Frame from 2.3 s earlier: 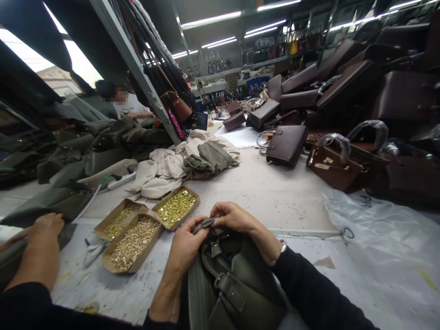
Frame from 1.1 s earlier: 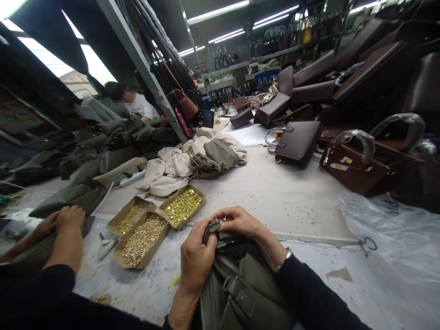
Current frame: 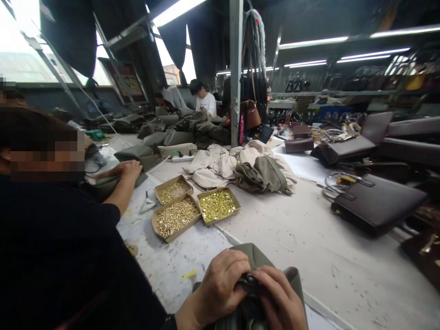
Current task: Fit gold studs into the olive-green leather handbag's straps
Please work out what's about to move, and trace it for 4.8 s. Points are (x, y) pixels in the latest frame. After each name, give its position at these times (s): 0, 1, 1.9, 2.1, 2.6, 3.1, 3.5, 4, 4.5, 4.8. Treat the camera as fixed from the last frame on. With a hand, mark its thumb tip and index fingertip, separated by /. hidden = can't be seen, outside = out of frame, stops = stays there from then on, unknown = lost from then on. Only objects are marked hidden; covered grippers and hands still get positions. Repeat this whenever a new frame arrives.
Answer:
olive-green leather handbag: (251, 295) (230, 288) (214, 291) (215, 290) (217, 290) (245, 318) outside outside outside outside
small gold stud: hidden hidden hidden hidden hidden (216, 223) (244, 285) (247, 300) hidden hidden
left hand: (245, 278)/(250, 275) (256, 285)/(251, 277) (252, 265)/(246, 271) (252, 264)/(247, 270) (254, 269)/(246, 272) (237, 285)/(238, 279) (233, 308)/(239, 297) (238, 311)/(247, 322) (237, 316)/(246, 326) (233, 317)/(244, 326)
right hand: (263, 291)/(254, 279) (234, 237)/(232, 230) (183, 225)/(187, 223) (182, 225)/(186, 221) (185, 217)/(181, 220) (211, 222)/(219, 222) (246, 285)/(246, 291) (252, 298)/(247, 303) (249, 303)/(244, 306) (246, 305)/(235, 305)

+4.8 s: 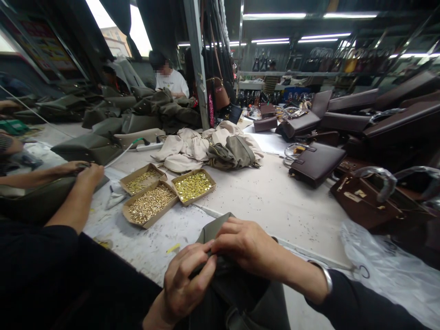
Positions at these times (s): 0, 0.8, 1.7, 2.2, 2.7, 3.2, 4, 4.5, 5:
olive-green leather handbag: (239, 293) (240, 293) (242, 290) (240, 287) (240, 289) (241, 289) (239, 287) (217, 263) (206, 236)
left hand: (208, 261)/(216, 264) (205, 261)/(214, 264) (208, 258)/(216, 259) (205, 258)/(214, 257) (205, 259)/(214, 257) (205, 260)/(214, 259) (203, 259)/(212, 256) (183, 227)/(191, 213) (166, 232)/(165, 226)
right hand: (217, 251)/(210, 254) (212, 254)/(213, 251) (212, 251)/(212, 249) (217, 246)/(212, 249) (211, 249)/(212, 248) (218, 249)/(211, 251) (212, 248)/(213, 251) (210, 328)/(215, 310) (247, 209)/(239, 211)

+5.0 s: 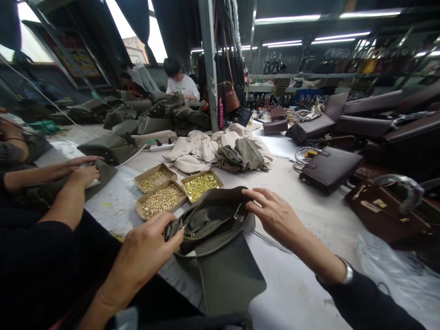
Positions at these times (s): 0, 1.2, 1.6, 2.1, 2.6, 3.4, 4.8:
olive-green leather handbag: (214, 237) (230, 258) (222, 253) (222, 248) (221, 250) (220, 251) (226, 247)
left hand: (178, 229)/(176, 224) (208, 238)/(208, 233) (220, 214)/(223, 215) (231, 214)/(227, 213) (232, 219)/(235, 220) (227, 207)/(228, 208) (217, 214)/(218, 218)
right hand: (256, 211)/(248, 214) (257, 222)/(267, 202) (253, 216)/(259, 197) (253, 215)/(255, 196) (258, 209)/(253, 196) (306, 284)/(266, 254) unknown

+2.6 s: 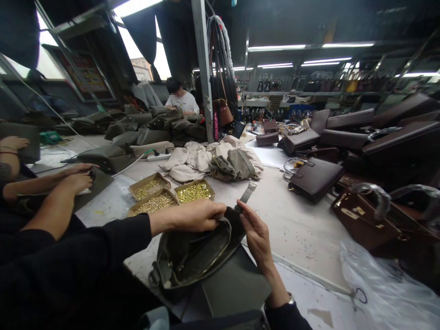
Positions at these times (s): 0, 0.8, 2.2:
left hand: (215, 224)/(219, 226) (213, 213)/(215, 215) (203, 221)/(205, 225)
right hand: (240, 215)/(237, 203) (262, 274)/(238, 254) unknown

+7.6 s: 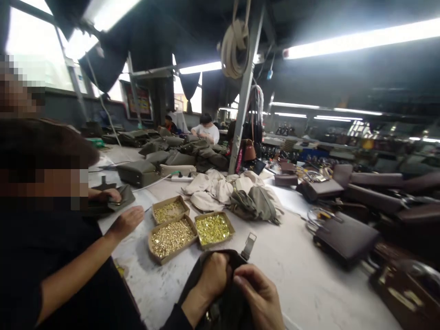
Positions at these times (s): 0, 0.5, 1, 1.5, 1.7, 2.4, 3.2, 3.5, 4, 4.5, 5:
olive-green leather handbag: (223, 303) outside outside outside outside outside outside outside outside outside (239, 329)
small gold stud: (234, 275) (251, 276) (248, 282) (248, 284) (247, 284) (248, 286) (250, 297) (251, 308) (256, 301) (250, 302) hidden
left hand: (232, 262)/(233, 264) (241, 277)/(240, 290) (244, 288)/(240, 306) (244, 288)/(240, 307) (243, 290)/(239, 307) (239, 289)/(243, 305) (236, 287)/(246, 283) (242, 278)/(251, 266) (251, 271)/(252, 275) (251, 279)/(246, 278) (241, 254)/(233, 261)
right hand: (238, 278)/(237, 278) (255, 279)/(252, 281) (254, 286)/(252, 291) (254, 287)/(252, 293) (253, 288)/(252, 293) (254, 290)/(252, 294) (254, 302)/(252, 301) (254, 314)/(254, 316) (261, 305)/(259, 309) (254, 305)/(252, 308) (239, 277)/(236, 278)

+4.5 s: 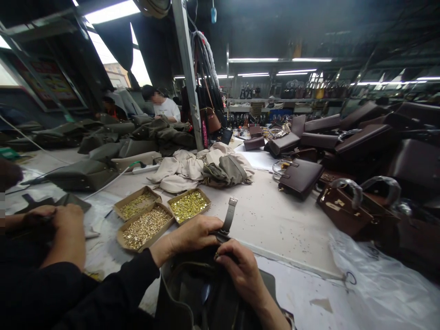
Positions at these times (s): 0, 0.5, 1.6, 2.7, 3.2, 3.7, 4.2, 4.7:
olive-green leather handbag: (210, 291) (211, 280) (211, 292) (210, 290) (217, 285) (217, 290) (216, 287) (221, 282)
left hand: (219, 239)/(213, 241) (206, 223)/(201, 231) (213, 231)/(208, 240) (211, 232)/(207, 241) (215, 230)/(214, 236) (214, 238)/(216, 229) (216, 237)/(215, 232) (219, 233)/(218, 226)
right hand: (221, 258)/(219, 261) (208, 242)/(204, 244) (217, 242)/(213, 244) (218, 240)/(214, 243) (219, 238)/(224, 235) (224, 236)/(217, 231) (218, 236)/(214, 235) (220, 235)/(219, 233)

